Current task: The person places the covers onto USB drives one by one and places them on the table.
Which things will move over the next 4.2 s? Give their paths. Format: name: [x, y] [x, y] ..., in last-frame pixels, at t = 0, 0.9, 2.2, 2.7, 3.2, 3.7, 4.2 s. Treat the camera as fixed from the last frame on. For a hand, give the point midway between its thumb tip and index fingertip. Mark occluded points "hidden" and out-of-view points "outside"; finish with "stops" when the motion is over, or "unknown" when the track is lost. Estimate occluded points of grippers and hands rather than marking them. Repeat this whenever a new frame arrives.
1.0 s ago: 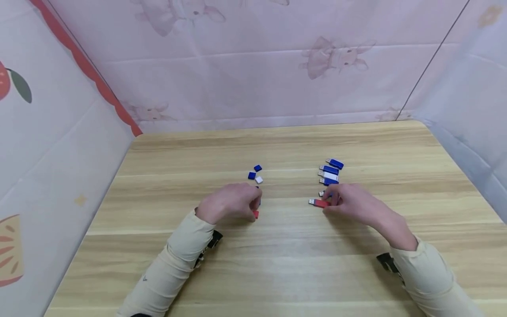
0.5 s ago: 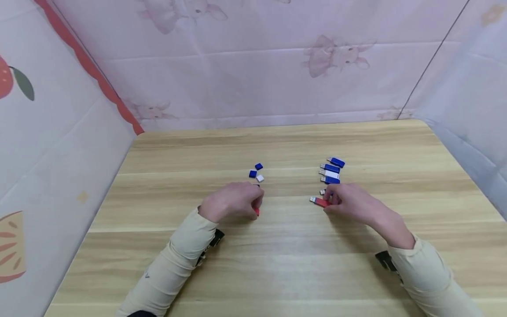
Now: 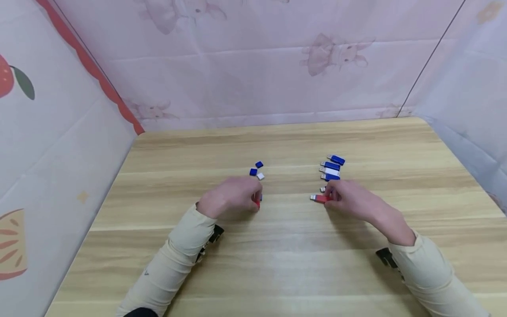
red USB drive: [320, 199] [315, 193] [304, 192] [303, 193] [302, 195] stops
red USB cap: [258, 204] [271, 190] [286, 191] [288, 191] [290, 193] stops
left hand: [253, 206] [268, 195] [283, 194] [284, 194] [284, 196] [288, 198] [289, 198]
right hand: [320, 201] [316, 198] [307, 194] [306, 195] [305, 197] stops

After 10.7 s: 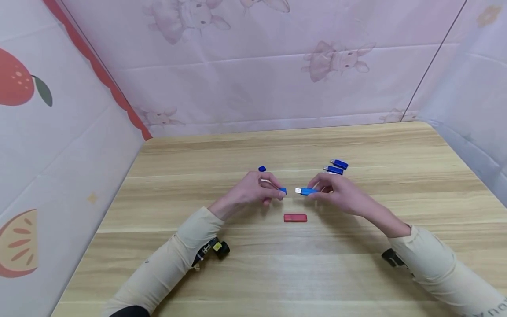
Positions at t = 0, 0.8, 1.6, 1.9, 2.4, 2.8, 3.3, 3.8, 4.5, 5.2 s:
light blue USB drive: [307, 191] [305, 194] [304, 196] [302, 196] [300, 195] [301, 193] [300, 194] [301, 197] [298, 202] [298, 206]
light blue USB cap: [283, 190] [287, 193] [288, 195] [290, 196] [289, 195] [291, 193] [290, 194] [289, 196] [287, 203] [286, 206]
left hand: [280, 193] [282, 194] [283, 198] [285, 198] [285, 196] [287, 195] [286, 195] [285, 198] [284, 206] [283, 208]
right hand: [305, 195] [304, 195] [303, 197] [301, 198] [298, 196] [299, 196] [299, 196] [298, 200] [298, 205] [297, 207]

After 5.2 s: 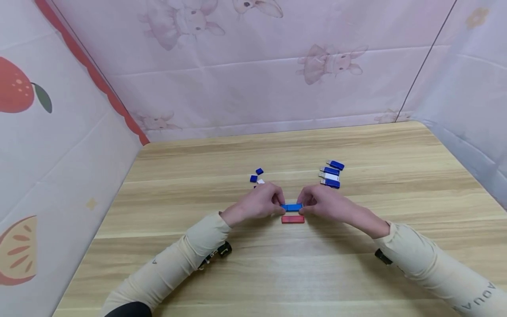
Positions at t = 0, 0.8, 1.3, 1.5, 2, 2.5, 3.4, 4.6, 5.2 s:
dark blue USB drive: [331, 183] [331, 183] [331, 183] [331, 183] [331, 183] [330, 183] [330, 184] [300, 192] [300, 192]
dark blue USB cap: hidden hidden hidden hidden hidden hidden [259, 192] [275, 194] [270, 191]
left hand: [281, 210] [269, 197] [257, 191] [254, 192] [255, 191] [253, 190] [255, 195] [273, 198] [272, 197]
right hand: [295, 208] [295, 208] [299, 202] [303, 199] [322, 188] [329, 184] [329, 185] [299, 194] [300, 195]

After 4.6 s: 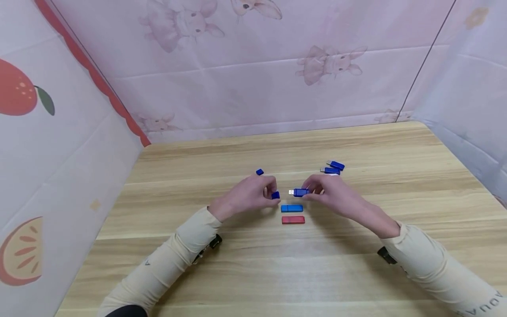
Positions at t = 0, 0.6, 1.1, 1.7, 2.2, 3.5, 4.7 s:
dark blue USB cap: [275, 195] [270, 191] [274, 192] [279, 190] [282, 189] [288, 192] [286, 189]
left hand: [273, 199] [272, 197] [276, 188] [277, 192] [279, 191] [286, 195] [285, 191]

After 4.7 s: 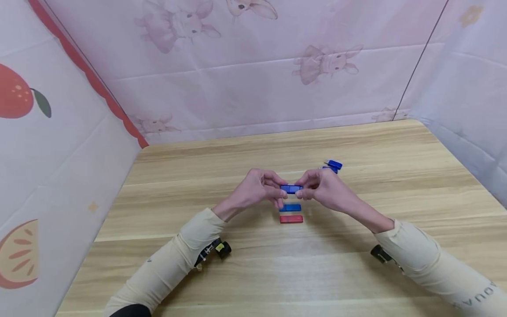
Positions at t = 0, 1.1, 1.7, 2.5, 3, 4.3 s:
dark blue USB drive: [295, 188] [292, 189] [292, 195] stops
left hand: [283, 190] [281, 193] [282, 196] [280, 196] [267, 181] [259, 185]
right hand: [293, 192] [292, 192] [293, 197] [291, 198] [299, 189] [327, 176]

